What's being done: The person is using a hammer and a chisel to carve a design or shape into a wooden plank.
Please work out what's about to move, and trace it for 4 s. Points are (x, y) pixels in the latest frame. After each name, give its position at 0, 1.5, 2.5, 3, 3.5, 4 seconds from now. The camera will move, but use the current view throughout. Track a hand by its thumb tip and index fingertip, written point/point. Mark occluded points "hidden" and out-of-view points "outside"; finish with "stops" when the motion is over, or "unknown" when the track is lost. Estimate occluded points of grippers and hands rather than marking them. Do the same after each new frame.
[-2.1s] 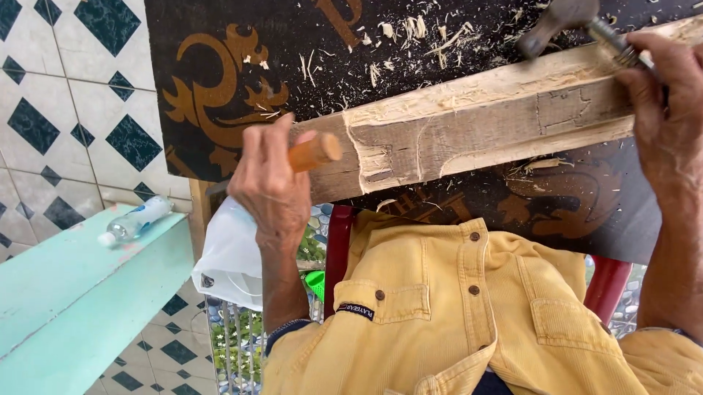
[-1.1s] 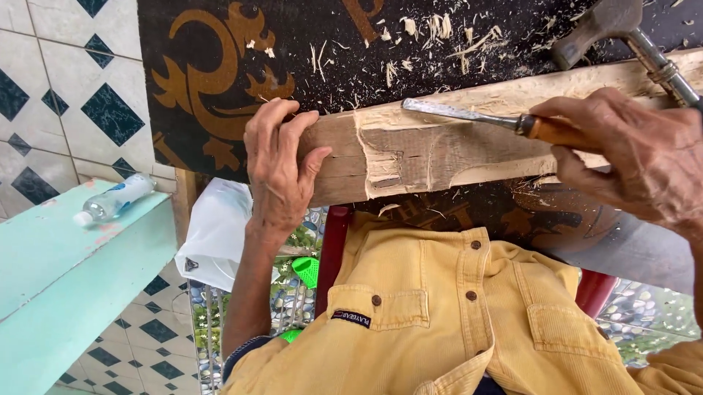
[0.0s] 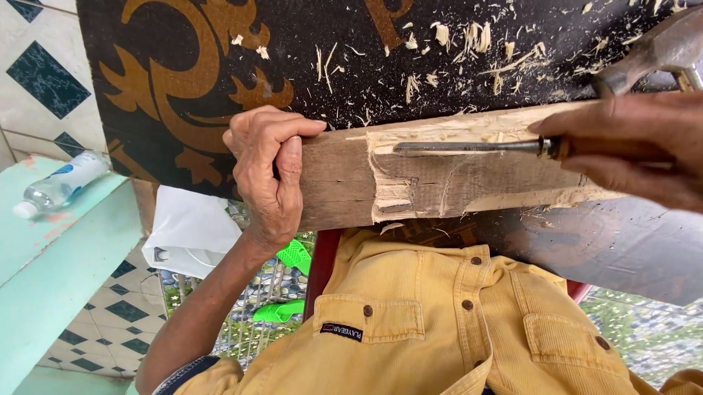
chisel with orange wooden handle: (540, 147) (477, 185) (502, 169) (526, 140) (501, 175) (494, 170)
left hand: (291, 136)/(318, 130) (282, 128)/(301, 104) (281, 130)/(301, 107) (285, 129)/(309, 109) (275, 132)/(276, 98) (275, 130)/(287, 100)
right hand: (581, 171)/(532, 129) (535, 222)/(477, 186) (515, 192)/(497, 153) (556, 156)/(502, 126) (517, 198)/(493, 158) (516, 190)/(482, 151)

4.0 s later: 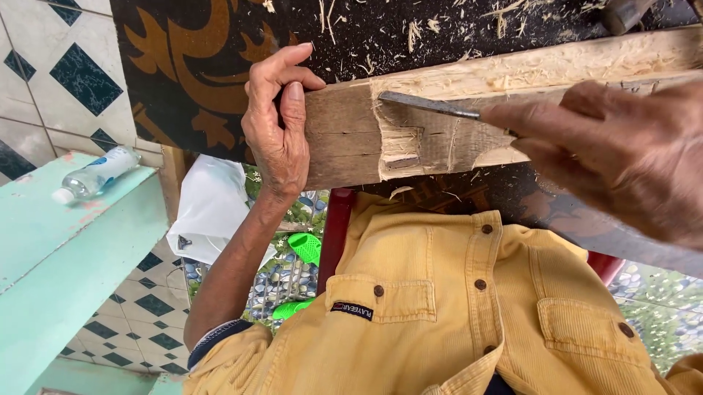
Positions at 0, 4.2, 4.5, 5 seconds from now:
claw hammer with black grip: (643, 9) outside (690, 20) (584, 44)
chisel with orange wooden handle: (505, 122) (316, 17) (372, 95) (396, 71)
left hand: (291, 83)/(302, 55) (340, 11)/outside (417, 61)/(425, 43) (468, 64)/(456, 27)
right hand: (529, 142)/(491, 101) (697, 83)/outside (691, 123)/outside outside

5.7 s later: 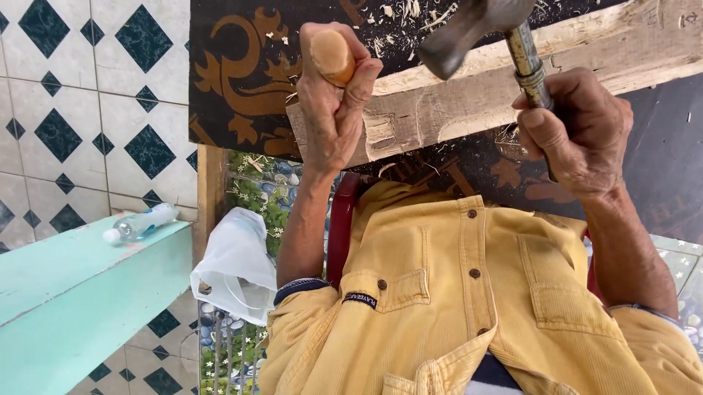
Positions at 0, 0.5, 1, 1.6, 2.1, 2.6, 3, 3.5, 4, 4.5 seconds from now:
claw hammer with black grip: (524, 55) (500, 39) outside (536, 40) (525, 96) stops
chisel with orange wooden handle: (339, 79) (358, 63) (357, 68) (352, 77) (286, 98) (300, 76) (322, 63) (329, 56) (328, 64) (330, 67)
left hand: (374, 57)/(352, 48) (392, 55)/(349, 3) (392, 57)/(375, 41) (391, 65)/(368, 46) (286, 85)/(272, 81) (308, 58)/(302, 60) (345, 57)/(284, 24) (329, 42)/(315, 24) (334, 56)/(296, 27) (346, 55)/(315, 29)
right hand: (528, 111)/(529, 106) (572, 91)/(553, 59) (667, 14)/outside (560, 97)/(544, 60) (537, 133)/(537, 110) (537, 131)/(533, 106) (538, 134)/(535, 109) (535, 130)/(534, 109) stops

